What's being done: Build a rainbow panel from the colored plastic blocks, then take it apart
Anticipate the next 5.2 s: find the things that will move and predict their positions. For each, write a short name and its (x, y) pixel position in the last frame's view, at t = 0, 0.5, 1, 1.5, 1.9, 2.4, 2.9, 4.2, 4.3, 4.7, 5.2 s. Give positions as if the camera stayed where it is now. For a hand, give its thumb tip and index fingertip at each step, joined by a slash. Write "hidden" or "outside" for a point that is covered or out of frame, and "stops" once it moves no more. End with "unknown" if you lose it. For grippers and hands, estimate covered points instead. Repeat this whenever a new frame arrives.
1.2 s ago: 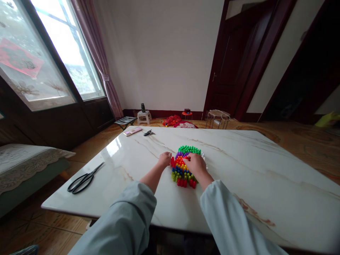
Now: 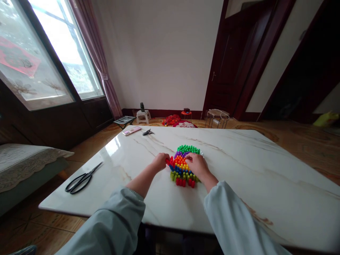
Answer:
red plastic block: (170, 161) (171, 161) (171, 161) (170, 158) (170, 158) (170, 158) hidden (164, 165) (164, 166) (167, 163) (170, 161)
left hand: (164, 163)/(169, 163) (162, 160)/(168, 161) (164, 163)/(166, 160) (166, 161)/(168, 155) (167, 169)/(169, 165) (169, 171)/(168, 168) (173, 168)/(172, 166) (166, 163)/(164, 162) (165, 170)/(166, 164) (161, 169)/(163, 166) (170, 166)/(172, 161)
right hand: (188, 160)/(185, 159) (188, 161)/(186, 161) (188, 162)/(186, 162) (188, 162)/(186, 163) (188, 163)/(186, 165) (187, 163)/(186, 165) (186, 163)/(185, 164) (194, 162)/(192, 162) stops

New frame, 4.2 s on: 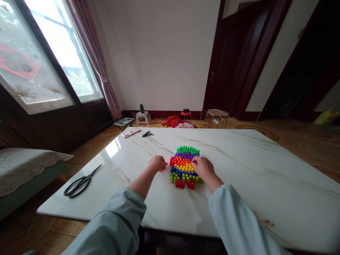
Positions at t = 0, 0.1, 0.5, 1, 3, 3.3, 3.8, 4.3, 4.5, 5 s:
red plastic block: (164, 166) (164, 167) (167, 165) (170, 162) hidden hidden hidden hidden hidden hidden
left hand: (166, 165)/(164, 164) (165, 171)/(166, 166) (161, 171)/(162, 167) (170, 168)/(171, 162) (178, 159)/(176, 155) (178, 159)/(177, 155) (179, 166)/(175, 158) (174, 147)/(175, 143) (174, 146)/(175, 142) (177, 144)/(180, 141)

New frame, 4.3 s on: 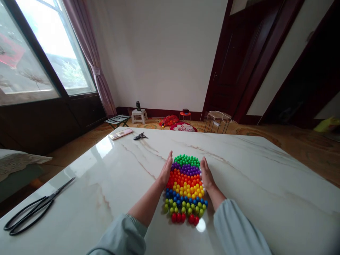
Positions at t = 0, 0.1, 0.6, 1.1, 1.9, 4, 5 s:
left hand: (170, 158)/(172, 152) (171, 157)/(172, 150) (175, 155)/(178, 150) (169, 161)/(171, 154) (157, 181)/(161, 171) (169, 151)/(172, 147) (178, 149)/(182, 146)
right hand: (203, 161)/(204, 157) (201, 159)/(200, 155) (196, 156)/(193, 152) (203, 166)/(202, 160) (220, 193)/(213, 178) (205, 157)/(203, 152) (198, 155)/(195, 150)

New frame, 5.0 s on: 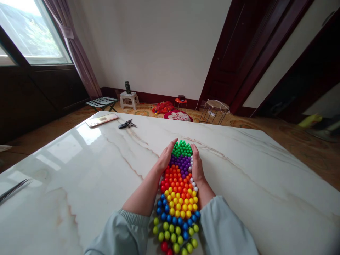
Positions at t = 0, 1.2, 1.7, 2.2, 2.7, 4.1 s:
cluster of colored plastic blocks: (178, 188) (178, 190) (179, 193) (180, 196) (179, 200) (147, 183)
left hand: (172, 142)/(178, 138) (149, 161)/(159, 155) (159, 220)/(158, 191) (170, 221)/(164, 192) (123, 223)/(121, 198) (114, 192)/(116, 176)

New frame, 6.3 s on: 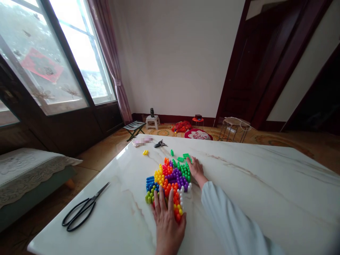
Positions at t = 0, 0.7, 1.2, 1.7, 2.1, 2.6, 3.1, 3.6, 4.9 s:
yellow plastic block: (146, 152) (146, 152) (146, 152) (155, 155) (168, 172) (168, 172) hidden hidden hidden
green plastic block: (186, 156) (186, 156) (186, 156) (186, 156) (186, 156) (186, 156) (185, 158) (173, 175) hidden
left hand: (178, 211)/(173, 190) (177, 196)/(176, 182) (145, 157)/(145, 149) (152, 159)/(157, 156) (169, 153)/(172, 147) (172, 154)/(173, 156) (186, 164)/(188, 159) (178, 180)/(180, 177) (175, 177)/(173, 172)
right hand: (186, 158)/(190, 157) (199, 196)/(202, 181) (200, 195)/(201, 180) (199, 195)/(201, 180) (199, 194)/(201, 180) (199, 194)/(201, 180) (200, 194)/(201, 179) (200, 193)/(201, 180) (182, 177)/(185, 167)

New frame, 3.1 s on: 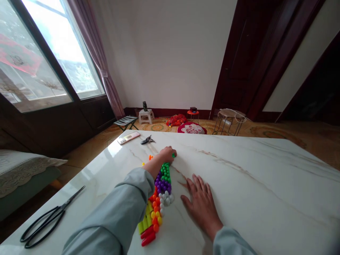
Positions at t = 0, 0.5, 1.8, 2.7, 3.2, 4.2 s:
cluster of colored plastic blocks: (159, 194) (159, 194) (156, 183) (170, 203) (176, 194) (168, 192)
green plastic block: (173, 155) (154, 177) hidden hidden hidden hidden
left hand: (173, 161)/(176, 156) (158, 182)/(161, 179) (156, 178)/(155, 172) outside/(145, 216) (177, 228)/(178, 206) (156, 177)/(148, 157)
right hand: (184, 195)/(188, 179) (184, 194)/(188, 179) (165, 178)/(169, 166) (190, 229)/(201, 202) (181, 214)/(184, 198) (147, 166)/(152, 155)

